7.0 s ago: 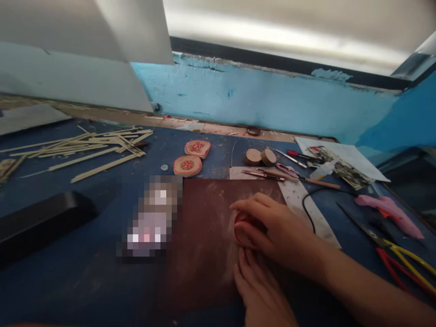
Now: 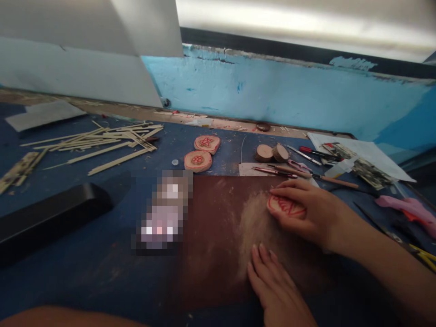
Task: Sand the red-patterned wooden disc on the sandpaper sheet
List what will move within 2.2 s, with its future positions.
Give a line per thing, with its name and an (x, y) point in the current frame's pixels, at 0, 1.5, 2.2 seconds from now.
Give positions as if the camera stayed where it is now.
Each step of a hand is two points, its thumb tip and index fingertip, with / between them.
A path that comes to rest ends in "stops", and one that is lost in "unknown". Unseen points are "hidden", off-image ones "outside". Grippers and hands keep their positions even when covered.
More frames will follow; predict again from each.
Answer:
red-patterned wooden disc: (286, 207) (267, 244) (284, 211)
left hand: (283, 286)/(274, 263) (292, 284)/(285, 262) (286, 281)/(272, 260)
right hand: (274, 218)/(266, 199) (264, 244)/(254, 229) (275, 215)/(268, 204)

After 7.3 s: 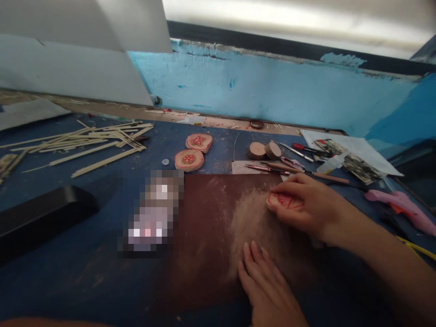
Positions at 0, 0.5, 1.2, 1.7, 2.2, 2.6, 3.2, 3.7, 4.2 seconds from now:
red-patterned wooden disc: (285, 202) (278, 208) (265, 230) (284, 201) (280, 203) (281, 202) (258, 274) (270, 221) (287, 196)
right hand: (270, 211)/(266, 201) (268, 215)/(263, 205) (258, 233)/(249, 222) (269, 209)/(267, 200) (268, 208)/(265, 197) (269, 208)/(265, 199) (252, 271)/(238, 252) (262, 223)/(256, 214) (270, 203)/(267, 194)

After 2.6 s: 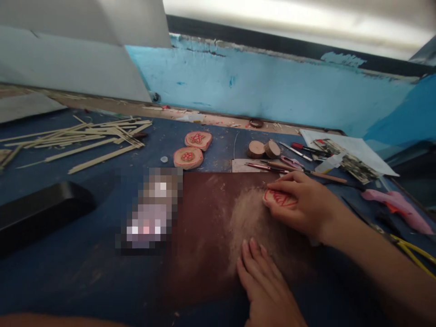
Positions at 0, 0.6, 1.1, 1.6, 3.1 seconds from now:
red-patterned wooden disc: (280, 199) (256, 270) (268, 218) (286, 193) (282, 196)
left hand: (274, 281)/(261, 257) (284, 273)/(273, 255) (272, 283)/(267, 256) (272, 285)/(262, 256) (279, 279)/(265, 255)
right hand: (268, 205)/(264, 197) (250, 267)/(236, 248) (260, 220)/(255, 211) (269, 200)/(266, 191) (270, 197)/(267, 189)

